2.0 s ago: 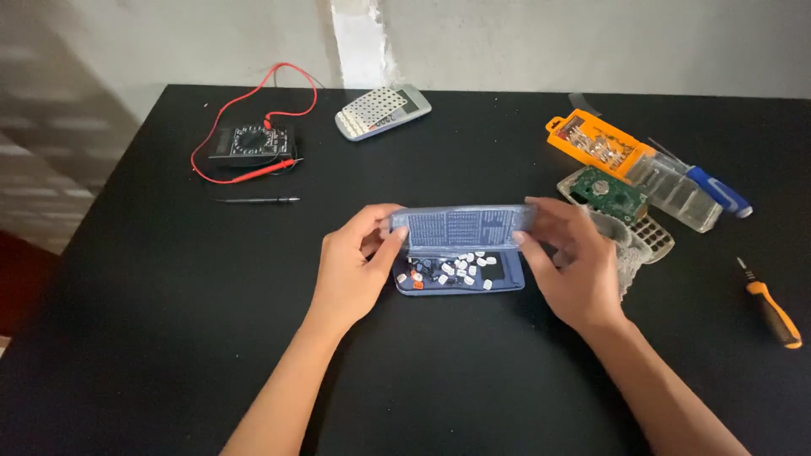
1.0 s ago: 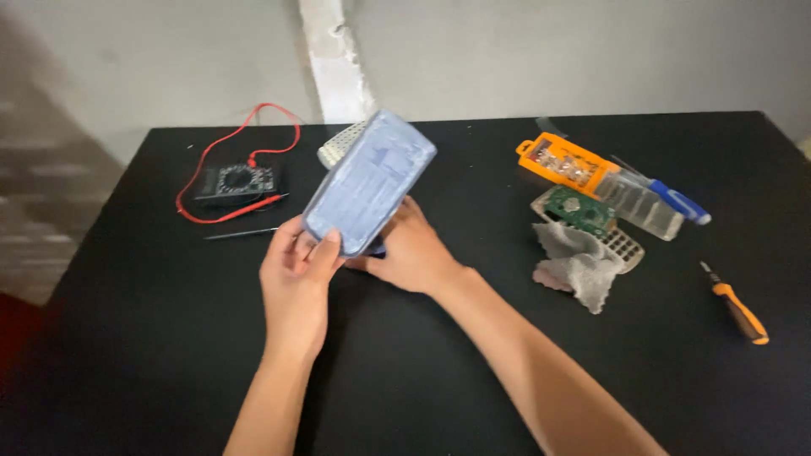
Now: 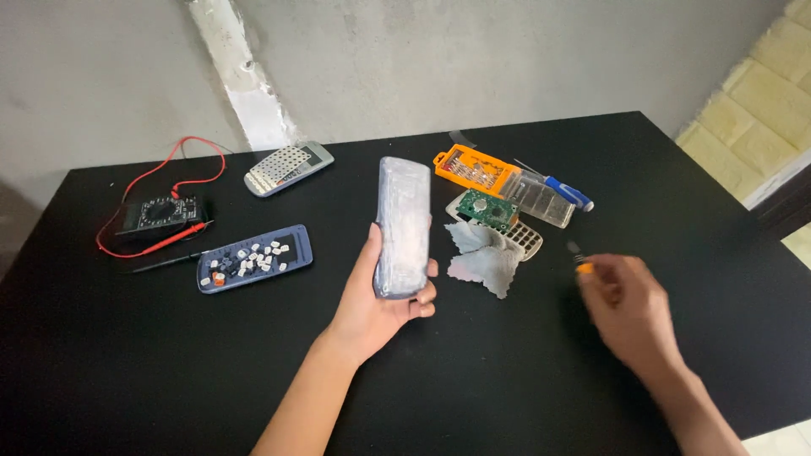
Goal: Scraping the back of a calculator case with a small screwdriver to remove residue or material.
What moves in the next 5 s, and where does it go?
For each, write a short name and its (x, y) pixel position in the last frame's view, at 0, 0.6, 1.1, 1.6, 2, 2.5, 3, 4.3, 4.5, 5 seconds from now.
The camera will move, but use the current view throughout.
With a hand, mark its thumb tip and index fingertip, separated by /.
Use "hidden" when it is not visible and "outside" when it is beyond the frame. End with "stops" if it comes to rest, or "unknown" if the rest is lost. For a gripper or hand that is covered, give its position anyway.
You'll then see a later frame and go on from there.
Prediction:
scuffed light blue calculator cover: (403, 228) (388, 233) (392, 245) (387, 251) stops
orange and black screwdriver: (588, 274) (454, 269) (442, 288) (437, 293) (436, 297) (434, 297) stops
left hand: (377, 230)/(426, 233) (407, 231)/(399, 211) (393, 228)/(374, 250) (392, 215)/(354, 211) stops
right hand: (586, 279)/(589, 266) (448, 269)/(443, 274) (435, 289)/(419, 259) (432, 294)/(417, 262) (422, 285)/(414, 262) (428, 285)/(413, 268) (425, 283)/(414, 271) stops

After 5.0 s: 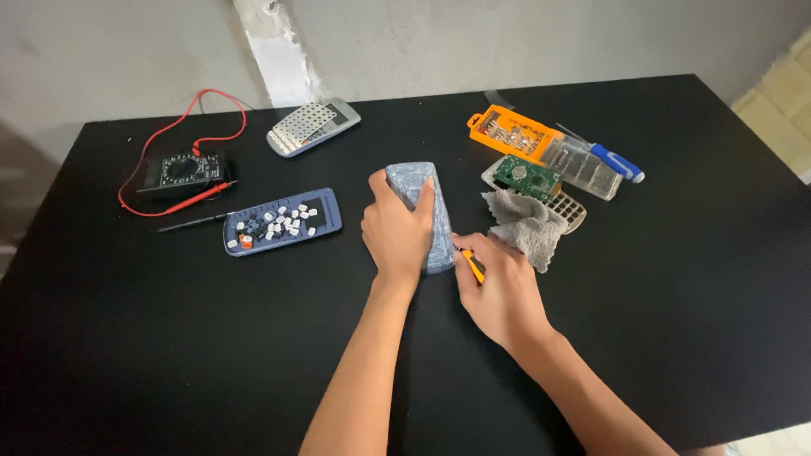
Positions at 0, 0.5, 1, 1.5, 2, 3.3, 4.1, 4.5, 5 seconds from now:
orange and black screwdriver: (473, 265) (469, 261) (467, 262) (475, 267) (483, 288) (483, 293) (483, 308) stops
left hand: (428, 181)/(389, 179) (426, 181)/(387, 178) (426, 183)/(386, 178) (427, 180)/(387, 178) (426, 180)/(387, 178) (423, 182)/(380, 175) (449, 200)/(409, 177) stops
right hand: (460, 254)/(454, 241) (456, 251)/(451, 239) (456, 253)/(450, 241) (464, 258)/(456, 246) (474, 279)/(462, 266) (466, 281)/(448, 270) (459, 295)/(434, 286) stops

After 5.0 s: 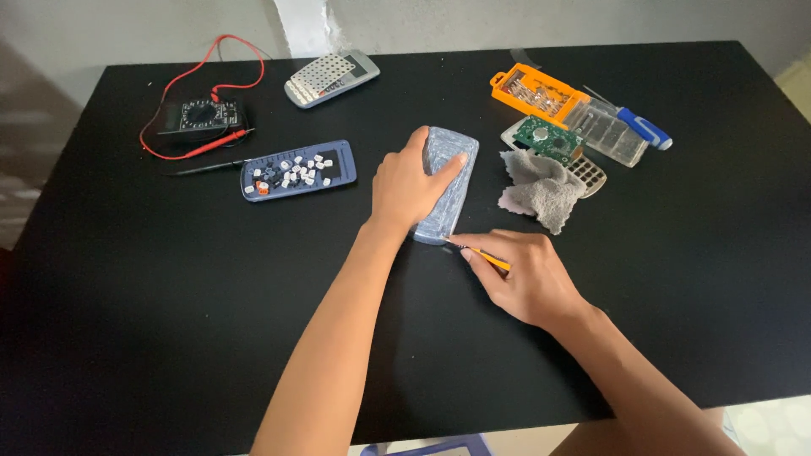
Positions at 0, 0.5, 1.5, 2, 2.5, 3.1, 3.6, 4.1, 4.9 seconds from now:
scuffed light blue calculator cover: (444, 185) (450, 189) (412, 174) (414, 170) (411, 170) (414, 166) stops
orange and black screwdriver: (492, 260) (491, 258) (466, 238) (463, 252) stops
left hand: (461, 154)/(423, 131) (469, 161)/(430, 136) (409, 141)/(397, 109) (424, 136)/(411, 100) (414, 135)/(403, 101) stops
right hand: (471, 248)/(445, 235) (465, 246)/(446, 234) (451, 227)/(439, 210) (453, 241)/(435, 232) (451, 243)/(439, 222) (454, 243)/(441, 214) (453, 249)/(455, 236) (451, 246)/(453, 238) (452, 247)/(457, 242)

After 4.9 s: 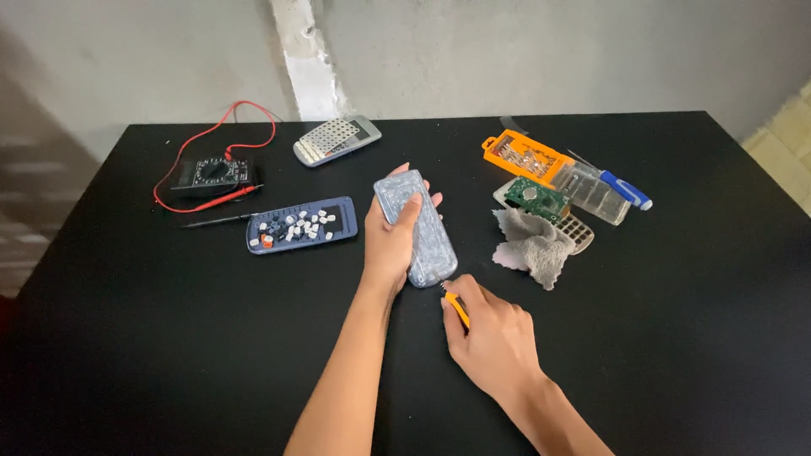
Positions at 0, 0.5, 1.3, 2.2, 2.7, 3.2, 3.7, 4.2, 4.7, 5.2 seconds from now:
orange and black screwdriver: (457, 308) (457, 305) (454, 307) (458, 305) (456, 307) (456, 311) (452, 310) (456, 315) (469, 314) (519, 290)
left hand: (416, 195)/(407, 167) (416, 194)/(408, 167) (415, 194)/(408, 167) (419, 197)/(410, 167) (420, 195)/(411, 165) (421, 196)/(411, 166) (422, 197)/(413, 168) (415, 196)/(405, 171) (403, 204)/(401, 171) (414, 200)/(368, 175)
right hand: (450, 303)/(454, 298) (449, 299)/(451, 293) (448, 299)/(452, 295) (450, 298)/(448, 294) (448, 300)/(443, 294) (449, 305)/(443, 300) (446, 303)/(439, 299) (450, 311)/(441, 303) (459, 310)/(451, 300) (510, 282)/(508, 264)

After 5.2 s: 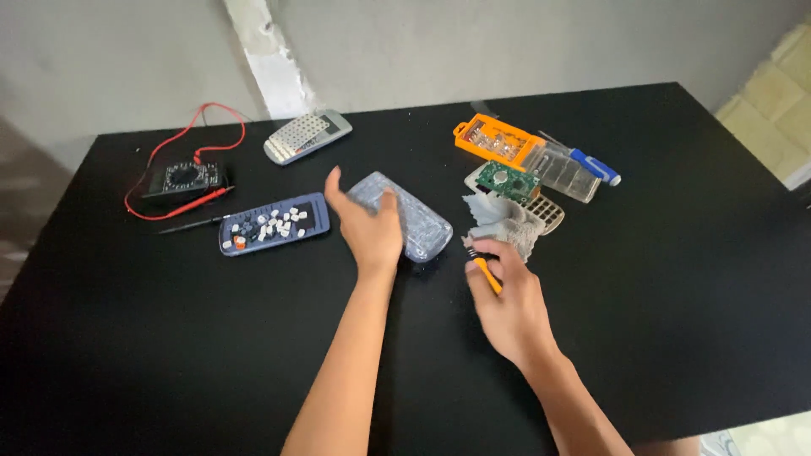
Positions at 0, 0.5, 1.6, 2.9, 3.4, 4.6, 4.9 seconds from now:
scuffed light blue calculator cover: (399, 217) (390, 228) (395, 252) stops
orange and black screwdriver: (488, 274) (484, 243) (486, 276) (478, 284) stops
left hand: (383, 191)/(335, 169) (363, 230)/(334, 235) (450, 222)/(437, 222) (445, 222)/(439, 224) stops
right hand: (478, 266)/(477, 249) (455, 240)/(449, 230) (477, 276)/(467, 259) (468, 276)/(458, 266) stops

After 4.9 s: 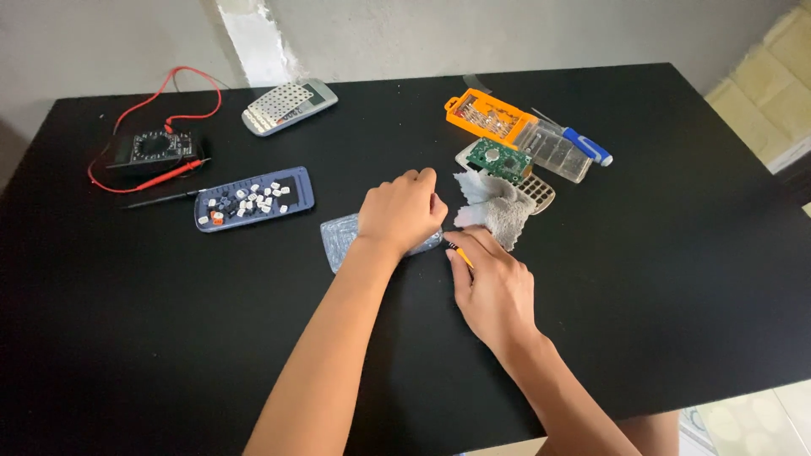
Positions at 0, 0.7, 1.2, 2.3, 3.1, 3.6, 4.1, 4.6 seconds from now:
left hand: (430, 199)/(426, 200) (429, 199)/(425, 196) (429, 199)/(424, 197) (428, 197)/(426, 196) (429, 197)/(426, 193) (424, 196)/(419, 191) (418, 196)/(410, 196) (420, 195)/(412, 195)

